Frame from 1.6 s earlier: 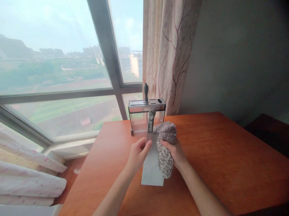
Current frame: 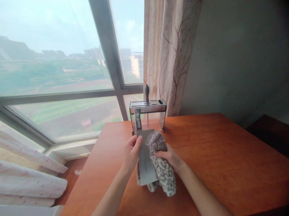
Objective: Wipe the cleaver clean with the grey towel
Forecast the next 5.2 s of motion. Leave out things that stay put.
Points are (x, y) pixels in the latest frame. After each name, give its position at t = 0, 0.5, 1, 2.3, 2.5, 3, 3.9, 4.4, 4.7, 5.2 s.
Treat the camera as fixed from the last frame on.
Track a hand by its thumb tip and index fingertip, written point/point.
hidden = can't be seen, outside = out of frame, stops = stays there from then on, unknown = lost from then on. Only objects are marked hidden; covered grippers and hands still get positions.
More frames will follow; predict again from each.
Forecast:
steel cleaver: (145, 151) (145, 152) (133, 139) (148, 132) (154, 129) (170, 128) (171, 129) (172, 128) (168, 128) (160, 126)
grey fluffy towel: (161, 163) (161, 162) (158, 164) (169, 146) (174, 142) (172, 141) (182, 136) (172, 140) (160, 145) (153, 142)
left hand: (142, 139)/(141, 146) (142, 139)/(141, 147) (125, 135)/(129, 139) (139, 139)/(142, 143) (128, 135)/(136, 136) (152, 145)/(156, 155) (149, 142)/(150, 151) (151, 143)/(154, 137) (147, 142)/(151, 137) (140, 137)/(142, 132)
right hand: (154, 154)/(152, 151) (154, 152)/(152, 149) (153, 154)/(152, 150) (170, 137)/(170, 136) (176, 133)/(175, 132) (180, 132)/(172, 128) (189, 128)/(185, 124) (178, 132)/(172, 128) (166, 138)/(161, 133) (167, 136)/(164, 133)

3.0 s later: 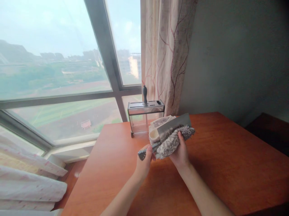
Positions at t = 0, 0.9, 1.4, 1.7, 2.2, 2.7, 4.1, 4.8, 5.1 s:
steel cleaver: (168, 129) (169, 129) (170, 129) (166, 128) (158, 127) (151, 132) (142, 136) (140, 139) (135, 152)
grey fluffy towel: (171, 141) (180, 136) (170, 140) (159, 146) (151, 143) (139, 147) (124, 141) (130, 143) (118, 139)
left hand: (150, 146)/(155, 156) (147, 143)/(149, 152) (150, 144)/(152, 138) (145, 143)/(149, 138) (139, 138)/(140, 133) (127, 135)/(130, 134) (113, 135)/(123, 127) (127, 136)/(131, 134) (115, 133)/(117, 131)
right hand: (178, 132)/(170, 128) (187, 128)/(183, 124) (176, 132)/(170, 128) (164, 139)/(160, 133) (165, 137)/(162, 133) (169, 137)/(165, 133) (154, 148)/(154, 155) (149, 155)/(152, 164) (145, 164)/(140, 159)

